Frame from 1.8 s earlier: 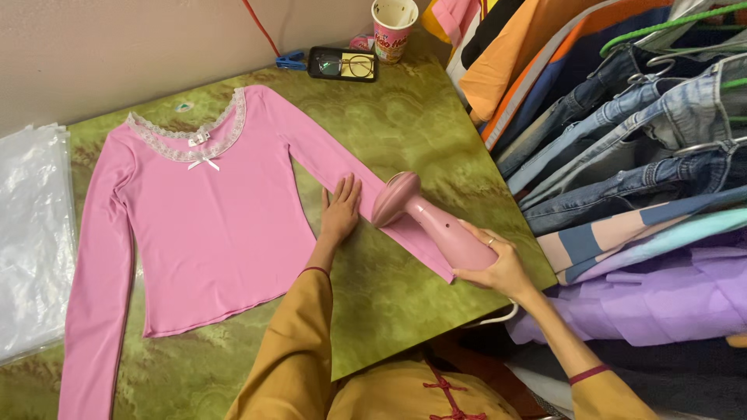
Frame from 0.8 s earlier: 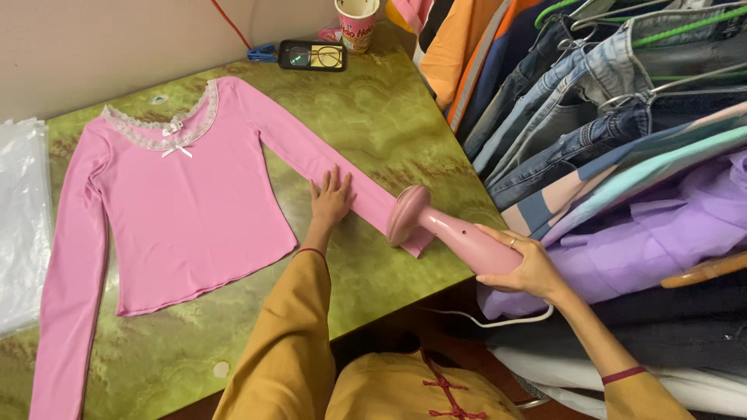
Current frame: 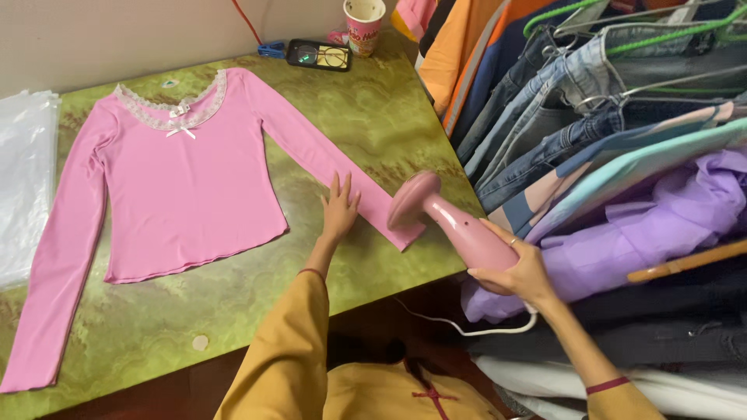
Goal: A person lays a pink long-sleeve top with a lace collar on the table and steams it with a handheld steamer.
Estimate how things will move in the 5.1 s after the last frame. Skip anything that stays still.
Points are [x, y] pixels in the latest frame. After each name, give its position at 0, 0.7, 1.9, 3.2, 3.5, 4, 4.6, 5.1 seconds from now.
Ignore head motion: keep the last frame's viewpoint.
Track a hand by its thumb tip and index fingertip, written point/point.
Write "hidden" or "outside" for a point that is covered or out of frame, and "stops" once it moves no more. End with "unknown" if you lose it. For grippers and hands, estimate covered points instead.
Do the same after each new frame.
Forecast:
pink handheld garment steamer: [458, 228] [228, 226] [87, 311] [109, 265] [123, 228] [133, 179] [117, 174] [104, 179]
left hand: [360, 193]/[350, 172] [257, 223]/[247, 221] [108, 319]/[110, 313] [125, 260]/[132, 261] [134, 221]/[141, 222] [140, 172]/[145, 175] [121, 164]/[128, 170] [109, 169]/[115, 175]
right hand: [470, 277]/[482, 220] [220, 293]/[245, 236] [240, 257]/[233, 234] [213, 223]/[216, 193] [211, 219]/[216, 190] [227, 194]/[229, 170] [232, 192]/[235, 171] [189, 178]/[191, 157]

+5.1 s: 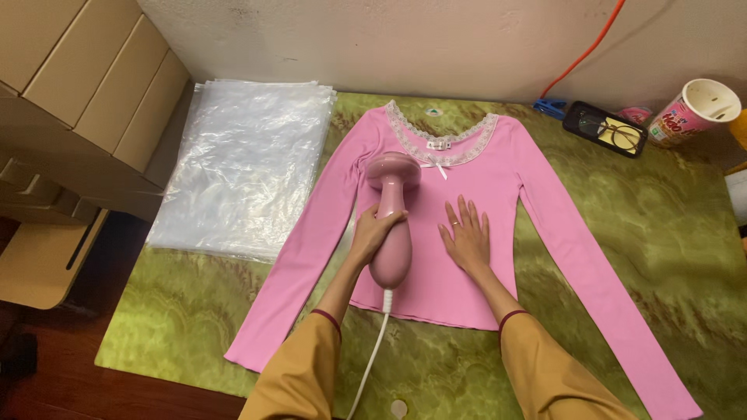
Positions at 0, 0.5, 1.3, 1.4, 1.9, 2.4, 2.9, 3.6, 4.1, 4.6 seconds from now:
pink handheld garment steamer: [392, 217] [394, 177] [377, 143] [374, 142] [387, 200] [378, 209] [386, 225] [374, 252] [370, 256] [381, 281]
left hand: [408, 216]/[395, 211] [409, 175]/[397, 175] [393, 139]/[378, 141] [390, 138]/[375, 139] [400, 200]/[390, 197] [391, 208]/[382, 204] [398, 228]/[391, 222] [386, 257]/[383, 250] [381, 261]/[379, 251] [391, 289]/[391, 270]
right hand: [440, 227]/[446, 205] [441, 225]/[447, 203] [441, 224]/[447, 202] [441, 224]/[447, 202] [460, 235]/[464, 219] [461, 238]/[464, 219] [461, 238]/[463, 218] [462, 263]/[471, 240] [461, 271]/[475, 246] [464, 295]/[473, 269]

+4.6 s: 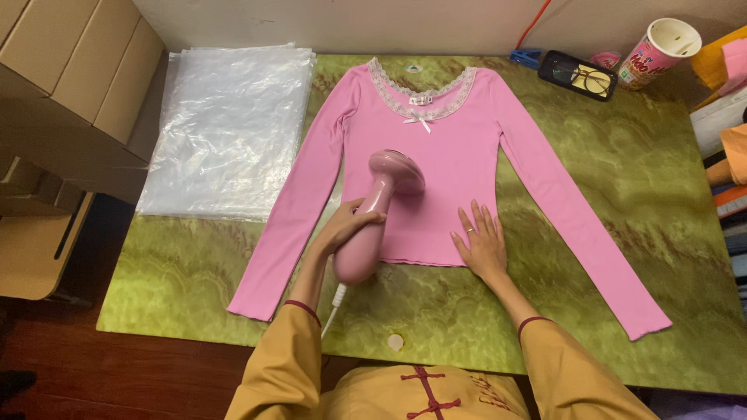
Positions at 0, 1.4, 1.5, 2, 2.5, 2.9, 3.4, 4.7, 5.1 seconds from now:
pink handheld garment steamer: [372, 216] [346, 265] [354, 264] [314, 262] [326, 245] [329, 246] [332, 276] [398, 232] [407, 239]
left hand: [383, 220]/[381, 208] [353, 284]/[356, 270] [361, 282]/[364, 269] [320, 277]/[327, 258] [339, 251]/[338, 236] [345, 254]/[343, 238] [345, 286]/[344, 267] [397, 224]/[399, 223] [361, 225]/[349, 197]
right hand: [452, 235]/[459, 210] [450, 238]/[457, 214] [450, 239]/[456, 214] [451, 239]/[457, 214] [452, 239]/[457, 214] [452, 238]/[458, 215] [467, 250]/[472, 231] [378, 287]/[415, 234] [408, 286]/[428, 237]

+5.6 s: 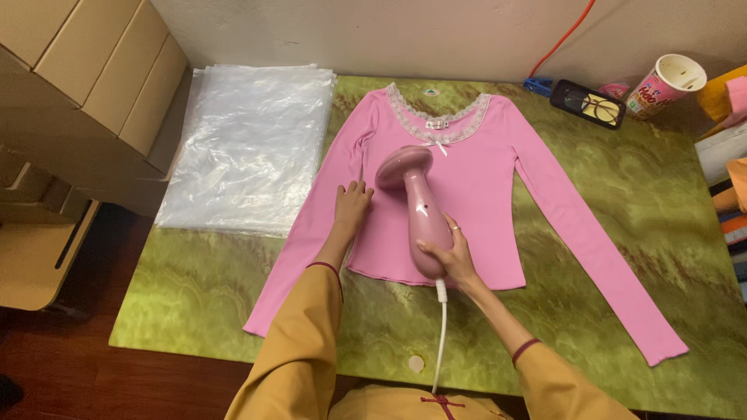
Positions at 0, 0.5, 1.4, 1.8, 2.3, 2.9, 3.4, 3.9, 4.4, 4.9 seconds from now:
pink handheld garment steamer: [421, 210] [411, 162] [397, 111] [392, 103] [429, 153] [426, 176] [424, 194] [429, 219] [432, 255] [449, 275]
left hand: [369, 207]/[369, 197] [369, 178]/[366, 157] [368, 185]/[367, 140] [368, 185]/[367, 140] [382, 169]/[371, 145] [369, 171]/[372, 155] [368, 180]/[375, 160] [370, 198]/[379, 181] [370, 222]/[375, 203] [369, 221]/[372, 203]
right hand: [418, 246]/[440, 212] [405, 193]/[429, 166] [388, 139]/[415, 116] [382, 131]/[409, 108] [426, 183]/[448, 157] [430, 210]/[446, 180] [434, 230]/[443, 195] [443, 258]/[449, 219] [457, 293]/[450, 247] [483, 312]/[467, 263]

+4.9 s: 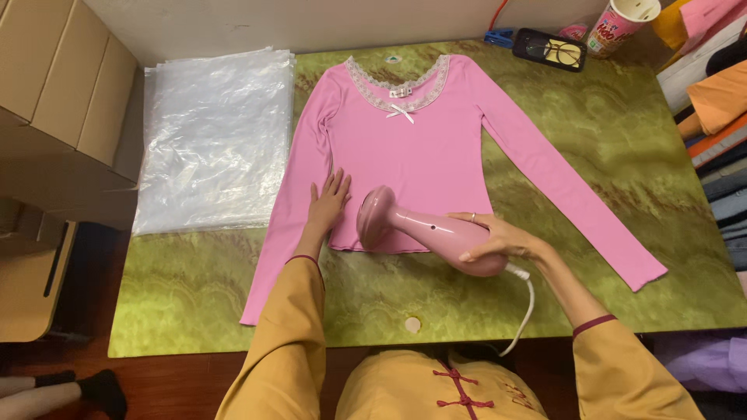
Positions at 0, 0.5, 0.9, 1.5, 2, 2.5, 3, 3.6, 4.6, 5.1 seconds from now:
pink handheld garment steamer: [431, 232] [437, 176] [423, 148] [457, 224] [479, 254] [486, 234] [447, 150] [449, 152] [479, 227] [491, 249]
left hand: [349, 195]/[350, 176] [364, 190]/[361, 171] [364, 190]/[361, 171] [374, 201]/[365, 182] [382, 215]/[377, 195] [382, 211]/[375, 193] [390, 185]/[384, 166] [394, 182]/[385, 162] [409, 195]/[406, 177] [417, 205]/[411, 185]
right hand: [467, 262]/[447, 218] [452, 213]/[455, 174] [428, 177]/[443, 149] [476, 264]/[474, 221] [509, 296]/[501, 248] [516, 274]/[503, 228] [449, 181]/[464, 152] [455, 183]/[467, 153] [497, 273]/[500, 230] [513, 297]/[515, 252]

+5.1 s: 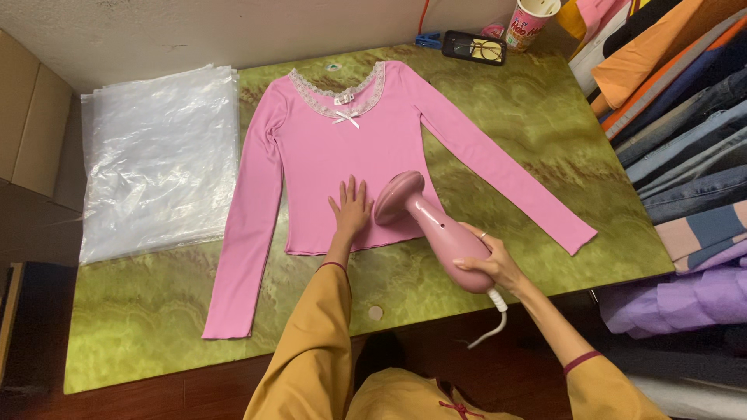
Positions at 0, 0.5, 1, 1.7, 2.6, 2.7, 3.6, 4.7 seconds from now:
pink handheld garment steamer: [435, 228] [460, 214] [428, 181] [416, 148] [409, 78] [411, 83] [426, 156] [505, 214]
left hand: [371, 200]/[364, 182] [392, 207]/[378, 183] [407, 212]/[374, 170] [381, 159]/[357, 129] [377, 145]/[353, 121] [378, 144]/[354, 120] [366, 154]/[363, 135] [385, 167]/[371, 148]
right hand: [458, 268]/[457, 228] [475, 255]/[480, 219] [437, 214]/[447, 184] [420, 175]/[436, 150] [401, 98]/[424, 81] [403, 103]/[427, 86] [436, 187]/[447, 156] [537, 242]/[526, 209]

